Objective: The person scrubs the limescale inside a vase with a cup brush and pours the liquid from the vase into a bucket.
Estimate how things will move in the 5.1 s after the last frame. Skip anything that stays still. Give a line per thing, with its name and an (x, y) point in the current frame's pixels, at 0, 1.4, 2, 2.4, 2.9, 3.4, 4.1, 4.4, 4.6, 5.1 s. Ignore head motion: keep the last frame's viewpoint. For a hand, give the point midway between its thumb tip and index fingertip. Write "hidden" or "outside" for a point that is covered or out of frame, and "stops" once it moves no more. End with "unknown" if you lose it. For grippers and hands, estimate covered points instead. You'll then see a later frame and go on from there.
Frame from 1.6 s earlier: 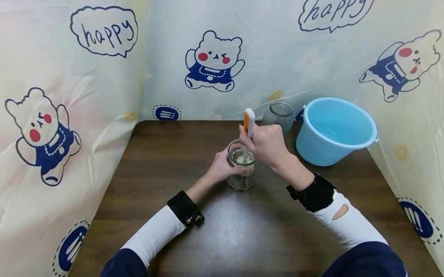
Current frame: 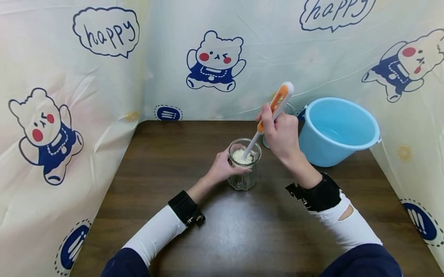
white and orange sponge cup brush: (259, 133) (252, 143) (247, 149) (243, 151) (245, 148) (247, 147) (246, 146) (250, 139) (248, 142) (248, 143)
right hand: (253, 115) (243, 129) (236, 141) (232, 141) (236, 138) (237, 137) (238, 136) (241, 130) stops

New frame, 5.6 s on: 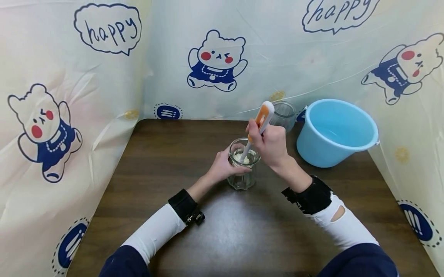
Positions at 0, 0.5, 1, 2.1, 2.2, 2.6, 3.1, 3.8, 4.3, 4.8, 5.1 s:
white and orange sponge cup brush: (251, 140) (252, 141) (251, 140) (248, 144) (250, 143) (249, 143) (254, 141) (272, 127) (321, 107) (324, 146) (308, 167)
right hand: (243, 126) (245, 126) (244, 126) (243, 134) (245, 132) (245, 135) (248, 131) (266, 108) (322, 91) (311, 129) (294, 156)

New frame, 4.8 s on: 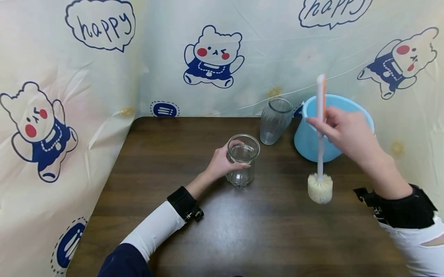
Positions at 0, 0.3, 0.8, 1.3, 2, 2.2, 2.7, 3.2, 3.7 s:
white and orange sponge cup brush: (321, 141) (305, 163) (304, 181) (307, 187) stops
left hand: (240, 156) (240, 155) (240, 155) (240, 155) (240, 155) (236, 152) (205, 148) (191, 149) (192, 150)
right hand: (308, 124) (291, 152) (287, 171) (291, 178) (286, 169) (271, 163) (243, 154) (232, 153) (232, 154)

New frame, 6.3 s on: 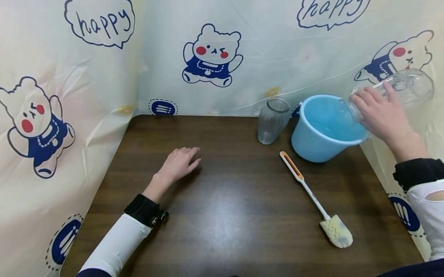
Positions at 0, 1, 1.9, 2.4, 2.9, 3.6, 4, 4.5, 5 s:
clear glass vase with flared neck: (388, 96) (384, 100) (344, 117) (275, 142) (237, 134) (225, 124) stops
left hand: (193, 155) (194, 159) (196, 157) (195, 158) (193, 159) (191, 161) (194, 159) (201, 157) (204, 159)
right hand: (351, 110) (348, 111) (334, 111) (267, 131) (230, 122) (217, 112) (222, 115) (237, 143) (250, 155)

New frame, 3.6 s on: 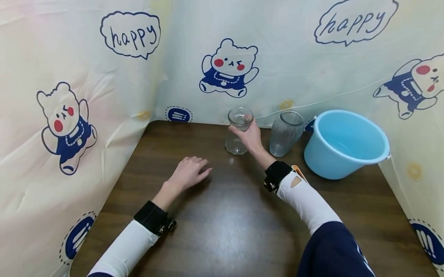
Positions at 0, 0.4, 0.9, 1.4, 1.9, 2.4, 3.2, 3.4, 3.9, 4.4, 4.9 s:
gray ribbed glass vase: (286, 133) (286, 133) (286, 133) (286, 133) (286, 133) (286, 133) (287, 133) (285, 135) (263, 146) (246, 161) (249, 163)
left hand: (203, 168) (206, 166) (214, 164) (216, 166) (238, 155) (275, 124) (283, 122) (281, 123) (257, 137) (241, 153) (244, 156)
right hand: (231, 121) (236, 124) (250, 152) (262, 165) (267, 169) (268, 174) (273, 178) (275, 178) (273, 180) (267, 180) (266, 180)

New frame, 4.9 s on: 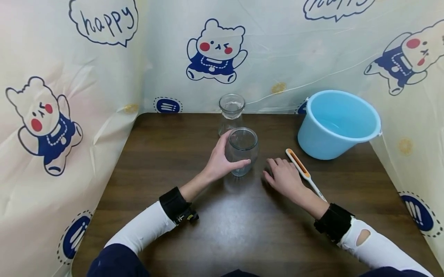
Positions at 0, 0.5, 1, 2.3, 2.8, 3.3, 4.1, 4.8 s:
white and orange sponge cup brush: (314, 185) (314, 185) (315, 187) (303, 152) (299, 106) (292, 73) (253, 118) (254, 134)
left hand: (236, 145) (235, 145) (214, 140) (195, 144) (196, 145) (198, 147) stops
right hand: (260, 167) (265, 166) (291, 169) (291, 142) (287, 103) (283, 59) (242, 113) (245, 131)

